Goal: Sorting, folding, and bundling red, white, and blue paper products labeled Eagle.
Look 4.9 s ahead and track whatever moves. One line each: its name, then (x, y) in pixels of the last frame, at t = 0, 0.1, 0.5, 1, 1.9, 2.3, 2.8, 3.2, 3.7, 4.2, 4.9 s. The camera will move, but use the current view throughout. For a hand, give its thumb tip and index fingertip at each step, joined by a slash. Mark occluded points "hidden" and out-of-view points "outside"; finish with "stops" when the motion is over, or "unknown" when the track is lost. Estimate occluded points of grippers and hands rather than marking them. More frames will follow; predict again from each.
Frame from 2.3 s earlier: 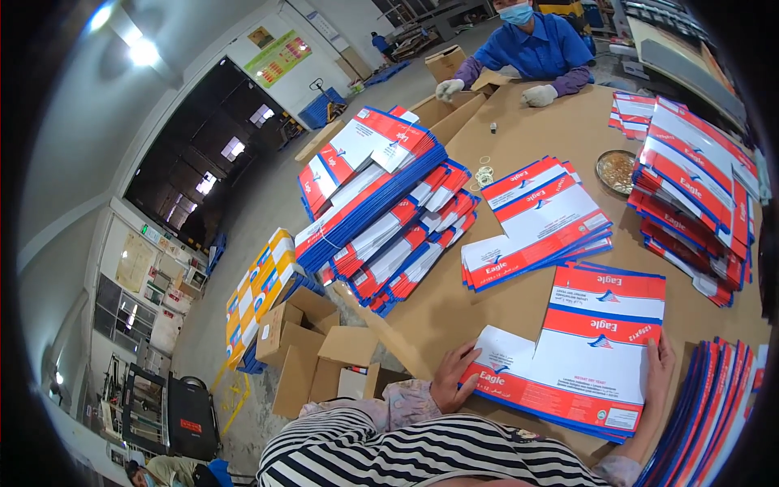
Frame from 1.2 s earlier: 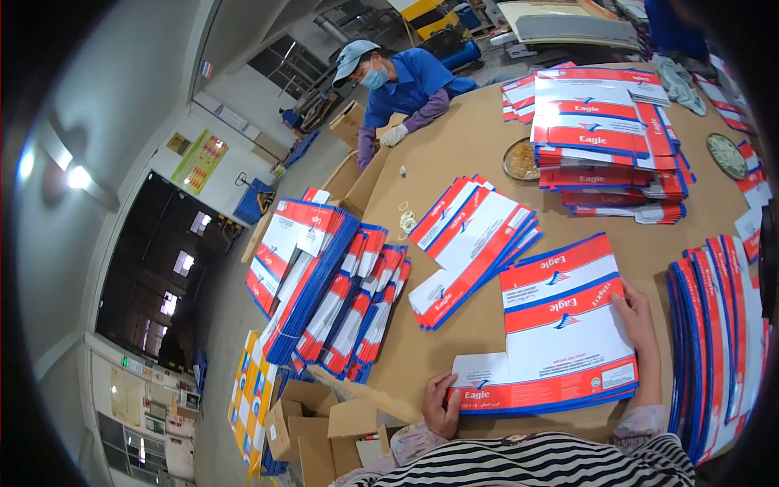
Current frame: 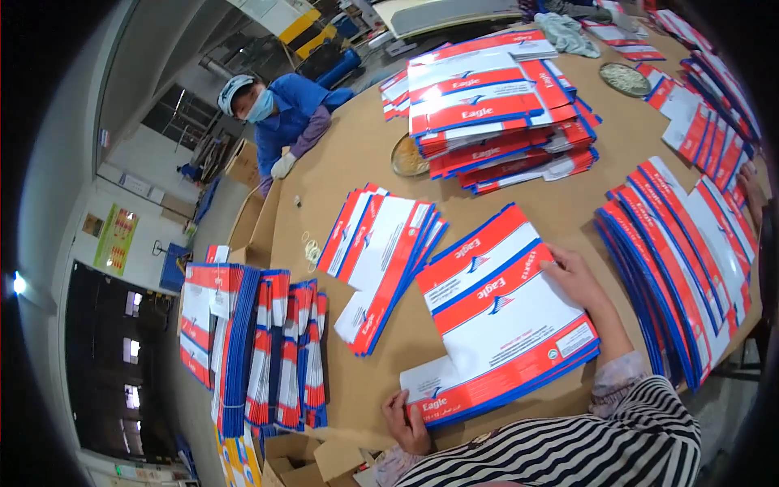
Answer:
flat Eagle carton 1: (503, 317) (503, 317) (503, 317) (503, 317) (503, 317) (503, 317) (503, 317) (503, 317) (507, 330) (493, 325) (365, 245)
left hand: (415, 409)/(406, 394) (421, 405)/(413, 390) (420, 407)/(409, 393) (426, 403)/(414, 388) (476, 375)/(458, 352) (467, 367)/(453, 353) (470, 368)/(457, 359) (456, 354)/(448, 349) (449, 358)/(446, 357) (427, 375)/(424, 371) (427, 404)/(408, 385)
right hand: (543, 266)/(536, 250) (554, 265)/(548, 248) (551, 270)/(543, 253) (557, 260)/(550, 246) (559, 259)/(553, 243) (553, 267)/(547, 248) (554, 269)/(548, 250) (532, 341)/(519, 282) (516, 407)/(500, 354) (518, 405)/(489, 374) (418, 238)/(387, 246)

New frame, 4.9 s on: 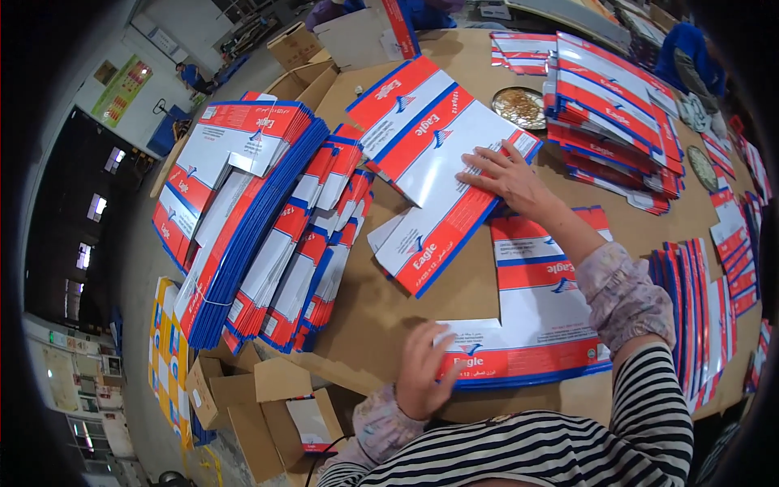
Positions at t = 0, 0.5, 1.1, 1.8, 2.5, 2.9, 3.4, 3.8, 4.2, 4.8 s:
flat Eagle carton 1: (441, 164) (447, 174) (454, 183) (454, 183) hidden hidden hidden hidden hidden hidden
flat Eagle carton 2: (548, 298) (548, 298) (548, 298) (563, 318) (451, 168) (447, 171) (447, 171) (447, 171) (447, 171) hidden
flat Eagle carton 3: hidden hidden hidden hidden (551, 307) (551, 307) (565, 316) (567, 318) (571, 311) (429, 158)
left hand: (456, 362)/(449, 335) (498, 370)/(484, 334) (500, 343)/(486, 316) (497, 348)/(496, 338) (494, 382)/(486, 344) (508, 358)/(493, 318) (495, 337)/(487, 319) (489, 326)/(487, 321) (494, 347)/(490, 342) (499, 368)/(493, 333)
right hand: (494, 183)/(461, 176) (483, 188)/(458, 176) (538, 379)/(539, 324) (559, 379)/(549, 344) (477, 201)/(456, 176) (527, 342)/(500, 282) (527, 391)/(531, 328) (530, 384)/(534, 326) (550, 376)/(538, 349) (478, 202)/(456, 179)

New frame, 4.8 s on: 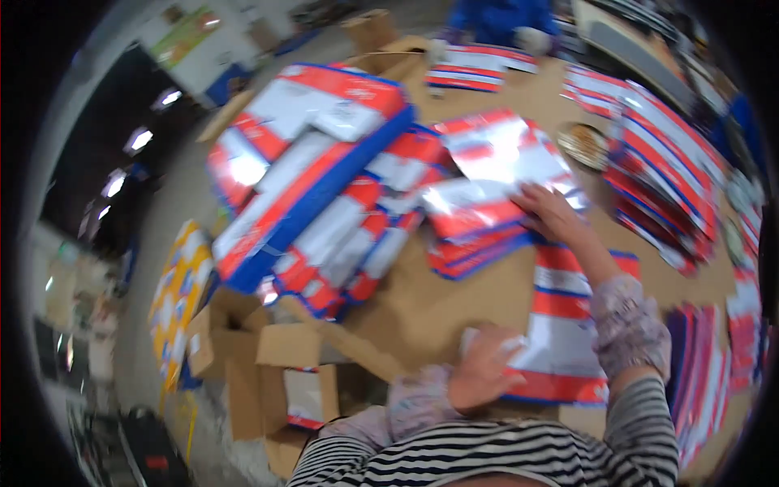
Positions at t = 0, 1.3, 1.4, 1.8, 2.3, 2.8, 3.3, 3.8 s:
flat Eagle carton 4: (570, 329) (583, 345) (586, 343) (593, 357) hidden (693, 391) stops
left hand: (519, 380)/(522, 345) (517, 350)/(518, 333) (518, 342)/(519, 330) (514, 342)/(515, 338) (507, 391)/(517, 340) (503, 397)/(528, 334) (524, 375)/(534, 321) (529, 340)/(524, 331)
right hand: (533, 223)/(519, 197) (542, 405)/(561, 351) (544, 403)/(564, 350) (566, 401)/(569, 373) (719, 396)/(735, 375) (581, 405)/(606, 353) (542, 400)/(563, 347) (542, 407)/(563, 356)

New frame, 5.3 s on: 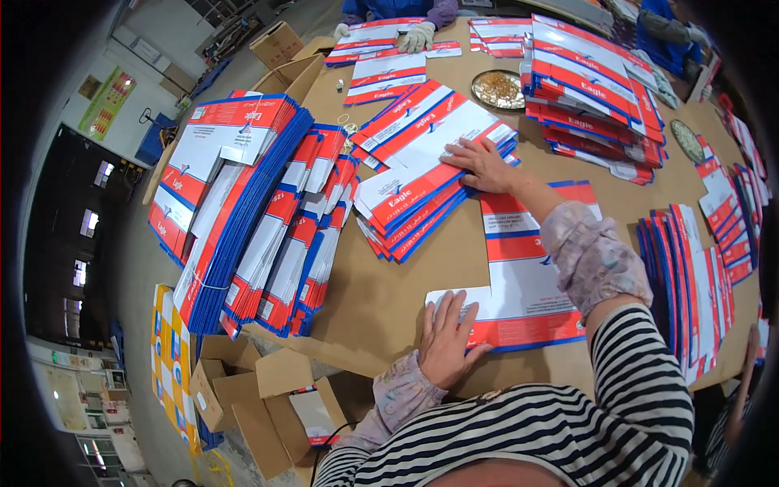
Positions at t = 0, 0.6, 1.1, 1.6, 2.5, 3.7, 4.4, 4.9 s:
flat Eagle carton 6: (536, 270) (546, 268) (547, 266) (553, 263) (614, 294) (688, 292) stops
flat Eagle carton 7: hidden hidden hidden hidden hidden (551, 275) (557, 276) (540, 258)
left hand: (487, 342)/(473, 307) (491, 307)/(479, 279) (491, 302)/(477, 273) (492, 299)/(473, 266) (419, 282)/(414, 253) (473, 349)/(477, 277) (472, 345)/(484, 284) (467, 363)/(451, 279)
right hand: (468, 181)/(445, 157) (537, 350)/(534, 293) (527, 339)/(531, 285) (544, 318)/(526, 296) (609, 333)/(592, 306) (531, 346)/(535, 292) (529, 350)/(527, 302) (562, 324)/(538, 296)

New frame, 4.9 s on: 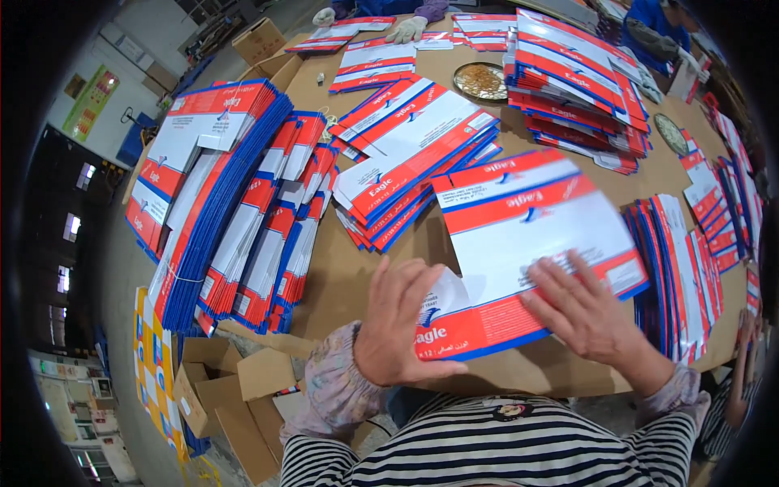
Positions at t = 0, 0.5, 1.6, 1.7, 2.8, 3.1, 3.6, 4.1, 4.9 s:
flat Eagle carton 7: (533, 250) (403, 133) (415, 147) stops
flat Eagle carton 8: hidden (524, 261) (538, 263) (537, 263) (529, 263) (570, 290) (723, 249) (678, 276) (678, 276)
left hand: (457, 362)/(437, 275) (458, 342)/(440, 308) (482, 303)/(471, 271) (482, 303)/(472, 272) (468, 291)/(462, 272) (425, 278)/(429, 262) (475, 334)/(472, 268) (469, 342)/(474, 275) (471, 328)/(466, 294)
right hand: (555, 319)/(530, 290) (463, 146)/(425, 142) (524, 333)/(523, 285) (523, 332)/(522, 284) (521, 326)/(515, 292) (595, 314)/(586, 280) (714, 296)/(718, 272) (557, 333)/(560, 277) (558, 314)/(576, 270)

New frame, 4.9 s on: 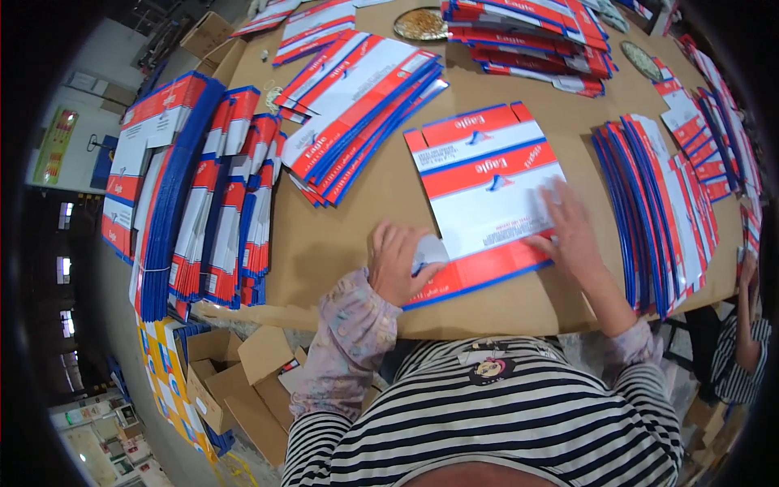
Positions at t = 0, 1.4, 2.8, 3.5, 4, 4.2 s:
stack of flat Eagle cartons: (357, 107) (355, 105) (374, 112) (381, 116) (370, 76) (414, 87)
flat Eagle carton 9: (493, 201) (353, 99) (366, 109) (380, 116) (380, 74) (423, 97)
left hand: (440, 266)/(427, 232) (315, 173)/(290, 173) (305, 200)/(288, 186) (320, 206)/(298, 191) (320, 214)/(268, 190) (326, 202)/(286, 182)
right hand: (534, 243)/(545, 194) (406, 72)/(423, 57) (428, 84)/(446, 77) (447, 77)/(461, 84) (489, 70)/(489, 50) (499, 97)/(499, 78)

